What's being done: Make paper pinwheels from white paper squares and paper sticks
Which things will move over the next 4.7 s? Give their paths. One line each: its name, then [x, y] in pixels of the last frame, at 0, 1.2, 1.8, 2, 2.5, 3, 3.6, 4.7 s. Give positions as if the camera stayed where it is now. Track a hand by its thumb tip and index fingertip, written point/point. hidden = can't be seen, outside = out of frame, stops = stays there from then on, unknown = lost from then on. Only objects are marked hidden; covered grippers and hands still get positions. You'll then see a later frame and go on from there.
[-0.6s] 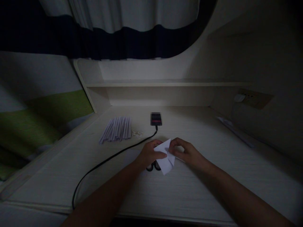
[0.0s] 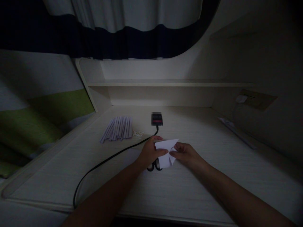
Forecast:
white paper pinwheel: [167, 153] [171, 156] [169, 159] [168, 159] [168, 160] [168, 158] [169, 159] [169, 145]
left hand: [167, 152]/[162, 140] [168, 158]/[169, 158] [168, 160]/[168, 159] [167, 160]/[167, 159] [167, 159]/[167, 158] [168, 158]/[167, 157] [167, 161]/[165, 162] [170, 148]/[171, 147]
right hand: [169, 154]/[168, 151] [176, 142]/[175, 142] [175, 155]/[171, 155] [175, 159]/[170, 159] [177, 158]/[169, 161] [178, 157]/[168, 160] [171, 161]/[169, 158] [171, 147]/[173, 148]

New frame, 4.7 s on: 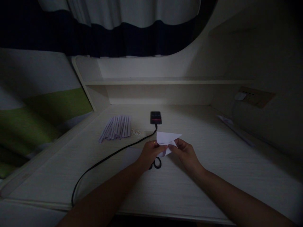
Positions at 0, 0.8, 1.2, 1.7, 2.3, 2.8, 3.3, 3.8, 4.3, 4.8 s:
white paper pinwheel: [167, 143] [169, 153] [169, 157] [167, 158] [167, 158] [167, 157] [165, 146] [165, 147] [166, 148] [164, 150]
left hand: [168, 147]/[169, 145] [166, 155]/[166, 156] [167, 158]/[166, 159] [166, 158]/[163, 158] [165, 157]/[164, 157] [166, 155]/[164, 157] [164, 147]/[164, 147] [166, 147]/[166, 147] [166, 149]/[165, 151] [163, 150]/[163, 151]
right hand: [169, 146]/[171, 146] [177, 138]/[175, 139] [171, 146]/[172, 146] [174, 157]/[169, 157] [172, 156]/[168, 158] [173, 157]/[169, 159] [175, 142]/[174, 140] [168, 146]/[169, 146] [166, 148]/[168, 148] [166, 147]/[167, 148]

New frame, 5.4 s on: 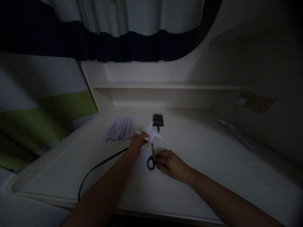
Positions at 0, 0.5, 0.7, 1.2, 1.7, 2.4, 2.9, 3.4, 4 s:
white paper pinwheel: [150, 135] [151, 136] [152, 137] [153, 138] [154, 137] [161, 143] stops
black-handled scissors: [154, 157] [169, 156] [169, 158] [176, 157] [180, 141] [183, 148] [180, 148] [179, 152] [179, 153]
left hand: [149, 135]/[148, 135] [150, 137]/[148, 136] [151, 138]/[150, 137] [152, 139]/[152, 137] [153, 138]/[152, 137] [161, 144]/[161, 144] [162, 145]/[162, 146] stops
right hand: [159, 166]/[154, 163] [174, 162]/[171, 158] [175, 164]/[172, 159] [179, 158]/[175, 153] [181, 147]/[179, 139] [175, 148]/[176, 151] [174, 149]/[173, 151] [173, 153]/[173, 154] [173, 154]/[173, 155]

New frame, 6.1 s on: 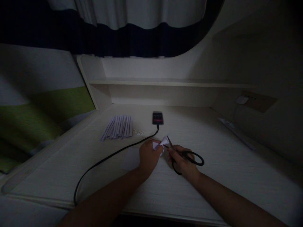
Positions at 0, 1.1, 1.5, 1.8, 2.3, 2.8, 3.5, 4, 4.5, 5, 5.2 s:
black-handled scissors: [178, 154] [178, 153] [182, 159] [180, 161] [180, 159] [183, 158] [180, 155] [180, 164] [178, 154] [179, 166] [180, 163]
right hand: [169, 149]/[170, 159] [170, 146]/[169, 156] [171, 154]/[173, 160] [171, 154]/[171, 157] [172, 154]/[171, 157] [173, 154]/[174, 160] [169, 149]/[171, 159] [170, 157]/[169, 159] [168, 148]/[169, 159] [169, 158]/[170, 161] [169, 156]/[170, 161]

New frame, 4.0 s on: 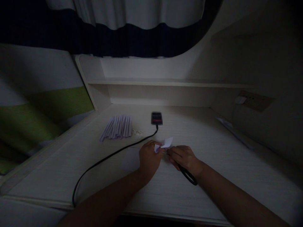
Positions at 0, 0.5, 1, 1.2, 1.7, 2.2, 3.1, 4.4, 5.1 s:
black-handled scissors: [179, 164] [177, 153] [178, 166] [179, 163] [178, 151] [178, 162] [179, 152] [179, 150] [182, 147]
right hand: [169, 157]/[168, 159] [167, 148]/[168, 159] [168, 157]/[169, 160] [168, 156]/[169, 161] [168, 145]/[167, 155] [167, 155]/[168, 158] [170, 144]/[169, 152] [168, 144]/[169, 154] [170, 143]/[173, 152]

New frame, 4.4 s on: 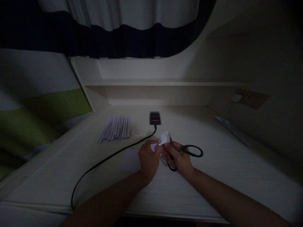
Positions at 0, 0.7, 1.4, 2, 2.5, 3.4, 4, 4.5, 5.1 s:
white paper pinwheel: [161, 143] [160, 144] [160, 143] [167, 150] [171, 155] [167, 150] [160, 143] [162, 145] [162, 146]
black-handled scissors: [177, 150] [180, 147] [182, 148] [203, 141] [188, 149] [194, 145] [192, 152] [185, 152] [185, 155]
left hand: [159, 147]/[159, 143] [161, 143]/[162, 147] [161, 143]/[160, 147] [166, 150]/[166, 152] [169, 155]/[167, 157] [166, 151]/[167, 152] [161, 144]/[160, 147] [163, 146]/[161, 151] [163, 146]/[161, 151]
right hand: [166, 144]/[168, 154] [168, 143]/[171, 152] [170, 144]/[172, 152] [186, 133]/[184, 122] [173, 152]/[169, 142] [177, 139]/[174, 132] [174, 146]/[177, 147] [170, 149]/[170, 152] [170, 151]/[172, 155]

